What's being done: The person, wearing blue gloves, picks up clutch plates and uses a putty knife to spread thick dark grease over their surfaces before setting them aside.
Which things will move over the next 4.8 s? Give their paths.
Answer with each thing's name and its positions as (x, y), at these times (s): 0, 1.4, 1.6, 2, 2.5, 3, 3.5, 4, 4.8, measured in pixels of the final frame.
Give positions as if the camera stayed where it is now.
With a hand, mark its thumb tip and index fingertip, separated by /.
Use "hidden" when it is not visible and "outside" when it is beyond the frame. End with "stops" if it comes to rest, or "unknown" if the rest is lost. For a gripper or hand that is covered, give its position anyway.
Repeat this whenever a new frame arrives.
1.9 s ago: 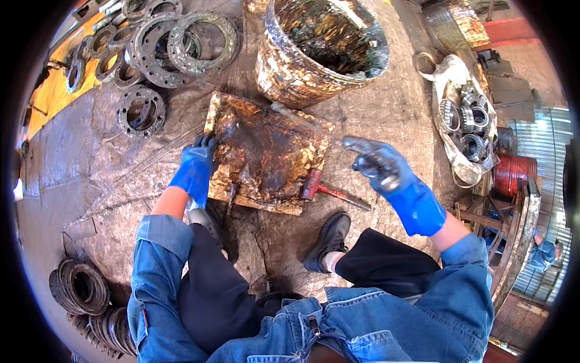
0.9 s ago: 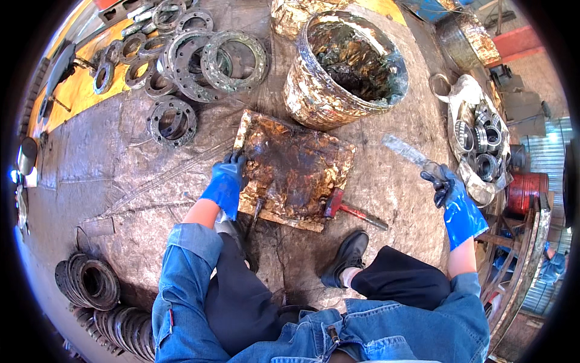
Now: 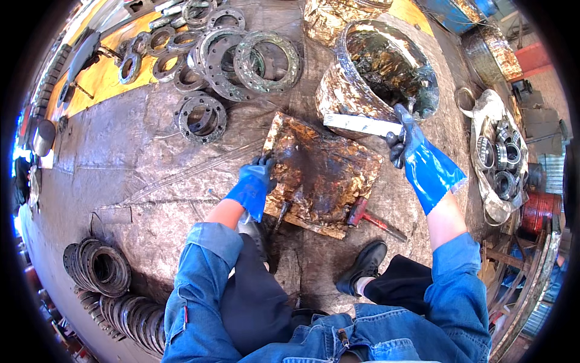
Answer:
metal putty knife: (370, 126) (366, 131) (356, 128) (353, 122) (387, 98) (373, 156) (352, 170) (342, 163) (388, 145)
grease bucket: (379, 77) (387, 77) (379, 69) (364, 58) (385, 47) (363, 102) stops
grease-stained board: (319, 176) (319, 176) (319, 176) (319, 176) (319, 176) (319, 176) (314, 179) (313, 177) (324, 154)
left hand: (274, 180)/(274, 160) (321, 84)/(319, 84) (343, 59)/(339, 64) (322, 69)/(329, 73) (365, 61)/(360, 62) (302, 99)/(293, 100) (260, 176)/(248, 177) (264, 174)/(255, 172) (267, 156)/(256, 158)
right hand: (401, 106)/(392, 119) (395, 109)/(383, 115) (386, 115)/(372, 117) (389, 102)/(373, 103) (415, 74)/(405, 76) (407, 142)/(401, 145) (377, 162)/(374, 168) (370, 158)/(366, 158) (414, 145)/(412, 153)

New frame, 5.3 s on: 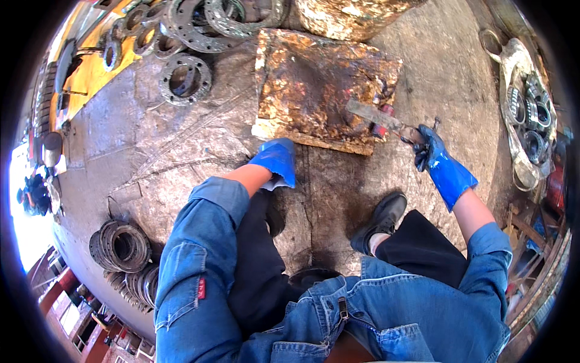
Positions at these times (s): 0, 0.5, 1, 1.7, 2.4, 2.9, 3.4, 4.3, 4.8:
metal putty knife: (382, 120) (375, 102) (356, 86) stops
dark metal chisel: (298, 151) (314, 134) hidden hidden hidden hidden hidden (301, 107) (301, 107)
thick greasy metal ring plate: (245, 11) (245, 11) (245, 11) (245, 11) (245, 11) (245, 11) (245, 11) (245, 11) outside
left hand: (281, 179)/(281, 170) (313, 118)/(301, 120) (200, 149)/(204, 148) (224, 283)/(231, 276) (222, 265)/(227, 263) (217, 267)/(223, 267) (240, 261)/(245, 259) (179, 24)/(182, 28) outside
right hand: (423, 123)/(414, 129) (413, 105)/(404, 108) (398, 100)/(393, 96) (354, 246)/(354, 232) (332, 270)/(328, 265) (339, 242)/(340, 240) (334, 169)/(337, 168) (444, 87)/(435, 82) (446, 97)/(436, 91)

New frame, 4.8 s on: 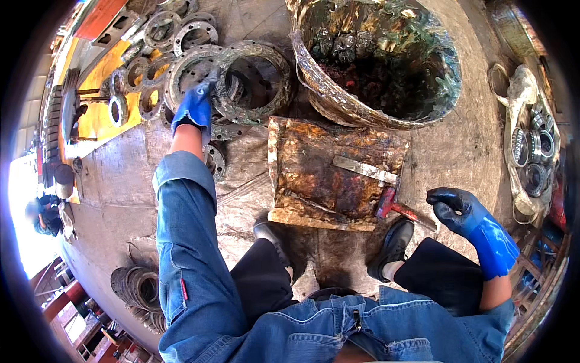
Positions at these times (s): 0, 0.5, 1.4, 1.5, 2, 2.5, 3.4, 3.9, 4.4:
metal putty knife: (365, 170) (365, 170) (365, 170) (365, 170) (365, 170) (365, 170) (363, 173) (343, 208) (334, 189)
thick greasy metal ring plate: (252, 82) (256, 80) (272, 94) (278, 98) (237, 121) (286, 156) (300, 159) (301, 173) (296, 166)
left hand: (216, 78)/(214, 76) (221, 68)/(224, 62) (275, 122)/(274, 107) (281, 137)/(276, 117) (238, 181)/(225, 147) (289, 167)/(285, 151) (294, 166)/(290, 147) (301, 198)/(295, 181) (283, 170)/(272, 131)
right hand: (439, 207)/(432, 197) (436, 208)/(428, 196) (299, 127)/(303, 122) (295, 112)/(300, 109) (306, 151)/(308, 146) (331, 167)/(327, 158) (387, 189)/(387, 189) (354, 233)/(353, 223) (343, 205)/(345, 203)

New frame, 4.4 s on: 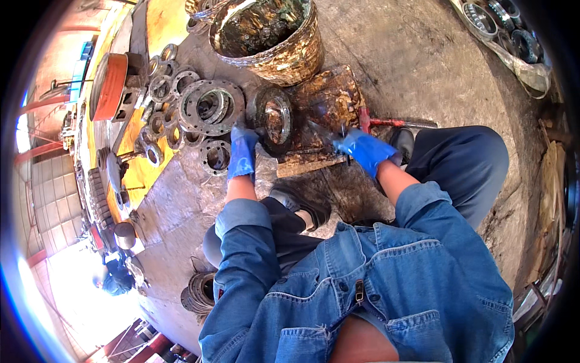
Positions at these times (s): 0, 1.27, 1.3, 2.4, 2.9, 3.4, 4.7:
metal putty knife: (326, 134) (303, 98) (298, 100) (267, 145) (286, 53) (282, 97) (283, 156)
thick greasy metal ring plate: (271, 120) (265, 124) (262, 128) (263, 125) stops
left hand: (265, 127)/(249, 107) (254, 137)/(236, 119) (253, 138)/(235, 120) (234, 131)/(238, 125) (234, 121)/(249, 123) (230, 124)/(241, 119) (227, 123)/(238, 119)
right hand: (335, 143)/(340, 141) (319, 96)/(313, 98) (316, 96)/(309, 97) (304, 114)/(297, 120) (335, 66)/(322, 50) (305, 94)/(314, 100) (316, 155)/(310, 151)

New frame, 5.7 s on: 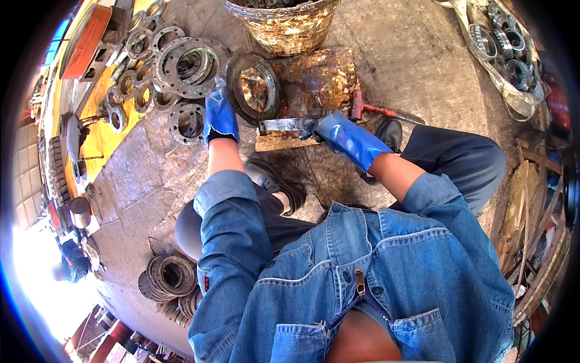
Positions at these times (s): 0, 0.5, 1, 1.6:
metal putty knife: (288, 125) outside (297, 79) (285, 71)
right hand: (308, 126)/(310, 126) (361, 43)/(359, 40) (318, 95)/(312, 83) (312, 84)/(305, 74)

